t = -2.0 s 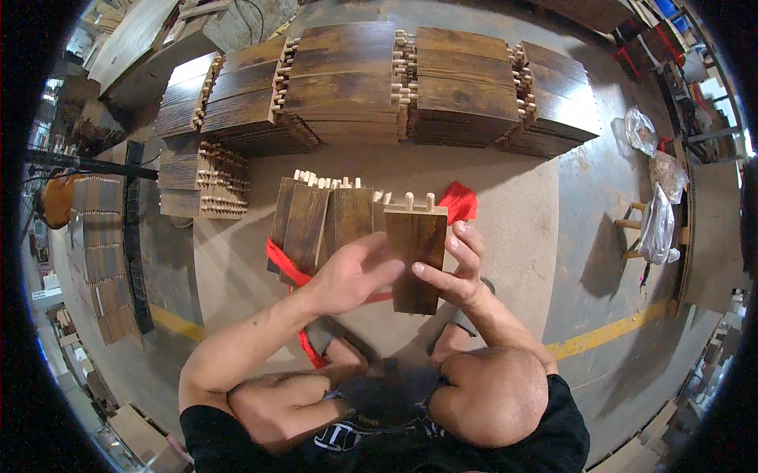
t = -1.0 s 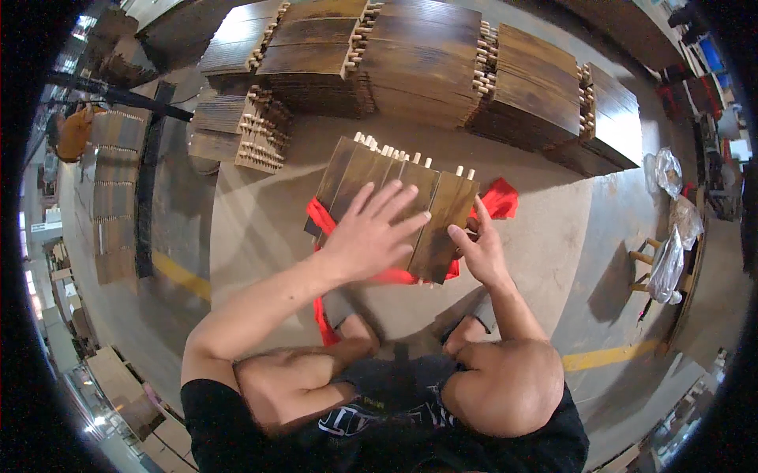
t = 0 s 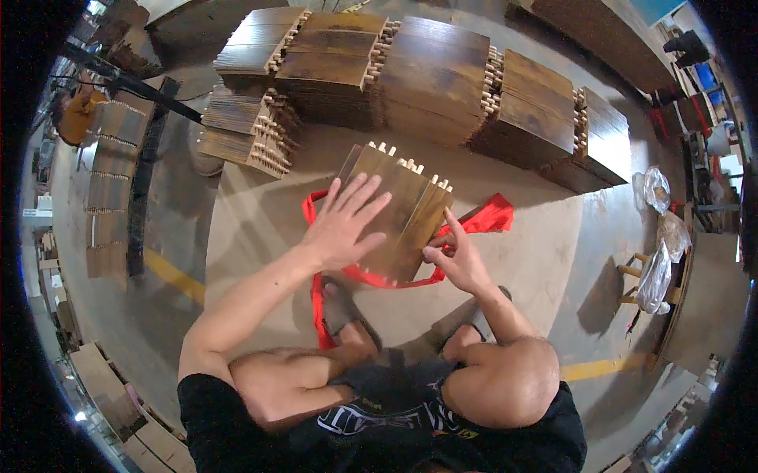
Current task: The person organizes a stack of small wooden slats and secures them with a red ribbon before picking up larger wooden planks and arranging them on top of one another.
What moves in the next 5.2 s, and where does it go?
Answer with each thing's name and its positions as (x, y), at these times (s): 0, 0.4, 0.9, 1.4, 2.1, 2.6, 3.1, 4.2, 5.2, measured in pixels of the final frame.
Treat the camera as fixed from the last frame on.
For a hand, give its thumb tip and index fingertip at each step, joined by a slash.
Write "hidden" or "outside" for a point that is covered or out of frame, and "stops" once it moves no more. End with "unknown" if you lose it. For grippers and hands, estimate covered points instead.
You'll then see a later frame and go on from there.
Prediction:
dark wooden slat with dowels: hidden hidden hidden hidden (349, 199) (320, 191) (307, 188) (320, 196) (355, 215)
red ribbon: (373, 279) (369, 281) (377, 298) (355, 305) (285, 288) stops
left hand: (379, 237)/(386, 196) (327, 268)/(321, 258) (342, 286)/(337, 284) (353, 262)/(354, 250) (332, 250)/(326, 242) (291, 230)/(293, 227) (269, 217)/(271, 214) (274, 211)/(274, 205) (312, 216)/(302, 203)
right hand: (433, 248)/(448, 212) (430, 291)/(428, 274) (447, 297)/(446, 289) (475, 244)/(477, 235) (494, 207)/(499, 200) (462, 152)/(465, 141) (361, 177)/(360, 144) (367, 197)/(369, 147) (383, 237)/(390, 215)

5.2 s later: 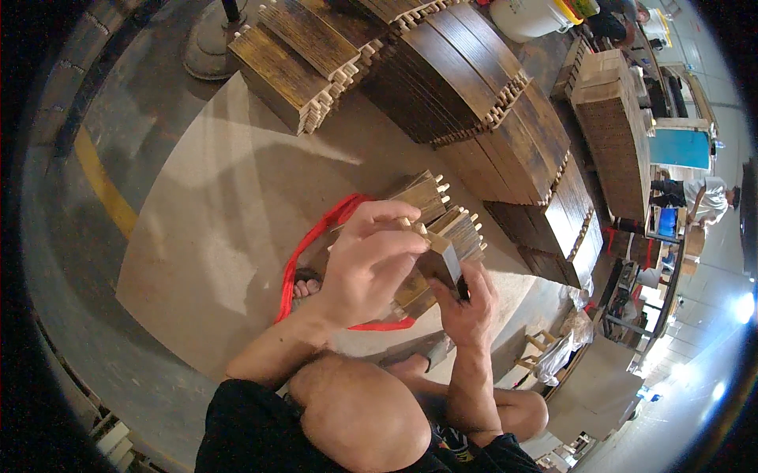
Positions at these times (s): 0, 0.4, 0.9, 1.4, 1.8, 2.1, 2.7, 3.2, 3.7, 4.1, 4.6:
dark wooden slat with dowels: (441, 260) (429, 263) (427, 275) (421, 264) (430, 262) (429, 267) (426, 280) (443, 296) (437, 307) (457, 311) (438, 296)
left hand: (410, 251)/(419, 237) (388, 244)/(385, 176) (384, 252)/(414, 228) (326, 174)/(343, 152) (330, 204)/(337, 175) (380, 242)/(389, 191) (390, 267)/(393, 243) (378, 251)/(383, 238) (405, 281)/(423, 253) (371, 259)/(386, 224) (391, 316)/(422, 281)
right hand: (433, 280)/(453, 264) (422, 282)/(444, 268) (433, 284)/(447, 265) (428, 286)/(447, 266) (431, 285)/(451, 266) (429, 285)/(448, 265) (426, 293)/(433, 268) (448, 296)/(408, 287) (442, 290)/(411, 284) (469, 295)/(436, 279) (452, 286)/(435, 284)

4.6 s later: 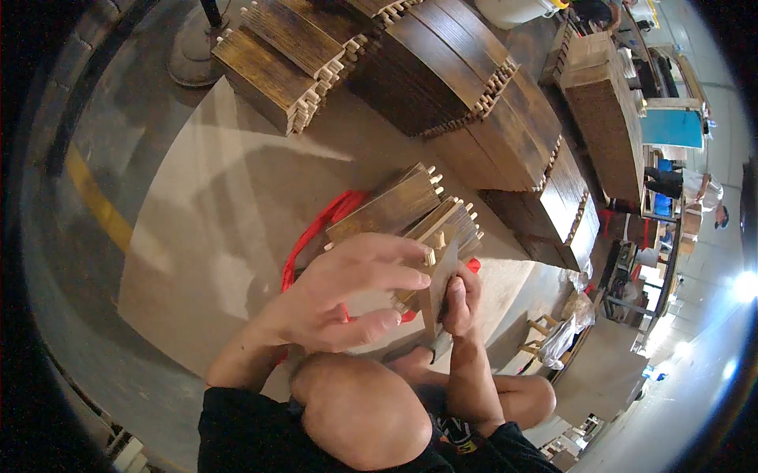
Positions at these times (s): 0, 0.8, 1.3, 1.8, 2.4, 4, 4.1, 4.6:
brown wooden slat with dowels: (446, 271) (446, 271) (446, 271) (446, 271) (446, 271) (439, 270) (432, 272) (423, 279)
dark wooden slat with dowels: (437, 290) (443, 299) (440, 294) (507, 277) (422, 222) (401, 217) (406, 210) (397, 210)
stack of wooden slats: (409, 225) (409, 225) (409, 225) (409, 225) (409, 225) (412, 237) (411, 235) (400, 238)
left hand: (392, 313)/(420, 277) (373, 265)/(383, 246) (401, 271)/(420, 234) (363, 254)/(372, 226) (376, 239)/(381, 209) (361, 197)/(372, 206) (361, 185)/(369, 196) (326, 220)/(326, 210)
right hand: (450, 278)/(434, 277) (452, 280)/(415, 277) (421, 278)/(393, 278) (491, 280)/(462, 283) (397, 253)/(416, 226) (419, 264)/(415, 255) (399, 268)/(405, 257) (394, 274)/(405, 264)

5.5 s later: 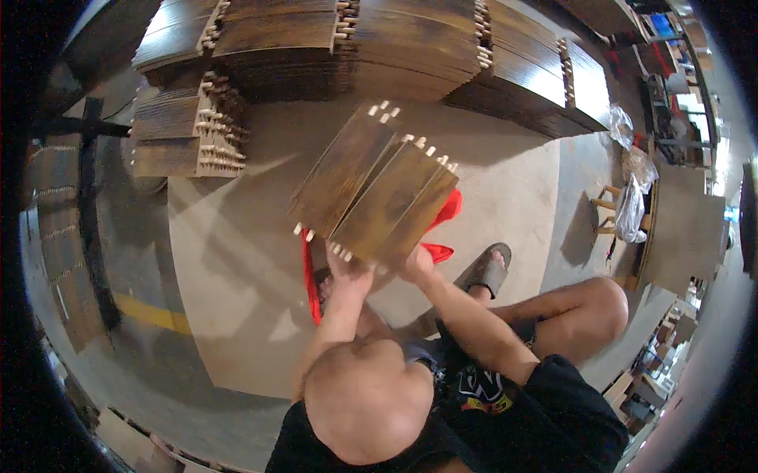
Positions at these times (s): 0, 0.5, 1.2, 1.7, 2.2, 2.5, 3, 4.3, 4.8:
brown wooden slat with dowels: (420, 221) (441, 223) (441, 223) (453, 219) (456, 217) (456, 217) (456, 217) (394, 236) (355, 217)
dark wooden slat with dowels: (345, 173) (368, 198) (368, 198) (378, 189) (372, 195) (372, 195) (372, 195) (349, 166) (327, 130)
stack of wooden slats: (377, 195) (399, 201) (399, 201) (411, 196) (399, 200) (399, 200) (399, 200) (379, 191) (353, 165)
red ribbon: (313, 284) (342, 251) (407, 287) (374, 297) stops
left hand: (329, 234)/(339, 237) (366, 239)/(377, 243) (395, 249)/(403, 236) (376, 183)/(353, 148) (308, 209)/(305, 189) (336, 222)/(331, 199) (320, 202)/(330, 182) (288, 170)/(302, 167) (311, 231)/(321, 215)
right hand: (393, 261)/(391, 249) (390, 312)/(382, 308) (466, 316)/(465, 315) (501, 174)/(460, 169) (468, 102)/(457, 90) (371, 98)/(381, 116) (518, 82)/(490, 73) (427, 205)/(399, 194) (400, 207)/(372, 204)

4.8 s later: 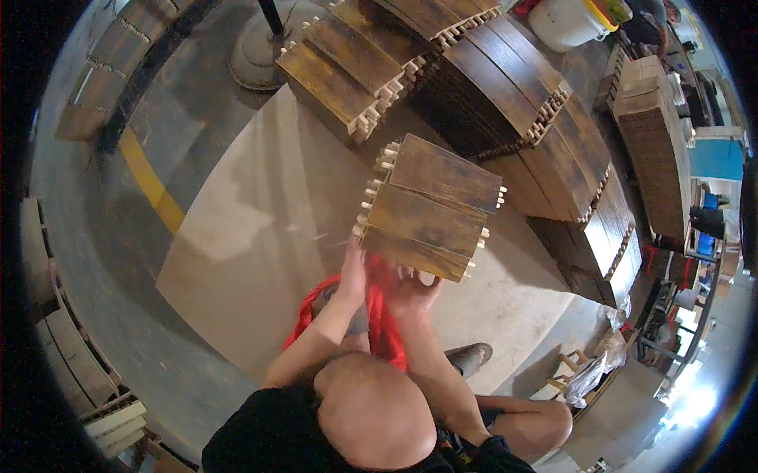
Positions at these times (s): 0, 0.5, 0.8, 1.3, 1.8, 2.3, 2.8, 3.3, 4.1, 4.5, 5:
brown wooden slat with dowels: (415, 254) (418, 252) (428, 247) (421, 252) (406, 214) (408, 185) (407, 183) (424, 194) (427, 194) (394, 205) (423, 215)
dark wooden slat with dowels: (447, 175) (450, 170) (459, 172) (452, 174) (451, 146) (461, 122) (462, 122) (462, 122) (472, 123) (451, 137) (466, 143)
stack of wooden slats: (429, 210) (433, 209) (441, 207) (437, 211) (429, 179) (432, 156) (430, 153) (440, 160) (430, 157) (406, 170) (436, 176)
red ribbon: (379, 317) (401, 338) (361, 297) (402, 320) stops
left hand: (359, 236)/(369, 228) (404, 316)/(408, 310) (400, 339)/(402, 334) (387, 244)/(399, 246) (370, 213)/(383, 211) (370, 186)/(385, 185) (355, 164)/(376, 159) (371, 165)/(400, 160) (389, 187)/(403, 173) (375, 205)/(373, 188) (395, 211)/(402, 202)
right hand: (440, 267)/(417, 249) (474, 263)/(465, 260) (484, 247)/(473, 245) (465, 253)/(457, 243) (453, 236)/(443, 228) (450, 220)/(443, 212) (459, 211)/(445, 205) (448, 226)/(449, 212) (465, 179)/(465, 171) (468, 180)/(463, 183) (493, 191)/(488, 181)

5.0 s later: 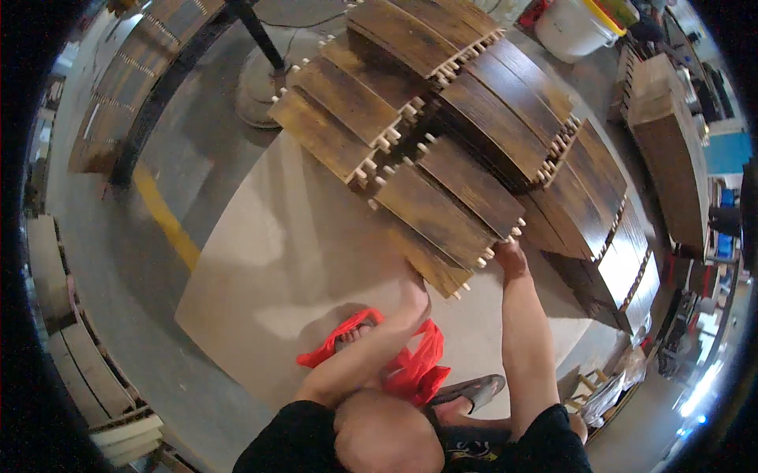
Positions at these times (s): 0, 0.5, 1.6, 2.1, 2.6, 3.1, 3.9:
brown wooden slat with dowels: (429, 263) (422, 246) hidden (407, 254) stops
dark wooden slat with dowels: (471, 187) (466, 170) (457, 166) (481, 185) (492, 190) (435, 192) (393, 75)
stack of wooden slats: (444, 216) (437, 205) (426, 209) stops
left hand: (403, 254)/(411, 242) (390, 238)/(400, 221) (391, 203)/(349, 189) (404, 212)/(354, 194) (387, 203)/(349, 182) (362, 204)/(340, 181) (350, 233)/(339, 212)
right hand: (505, 224)/(499, 215) (491, 210)/(482, 206) (443, 218)/(480, 179) (489, 219)/(512, 190) (508, 231)/(527, 199) (451, 243)/(459, 197) (411, 125)/(423, 74)

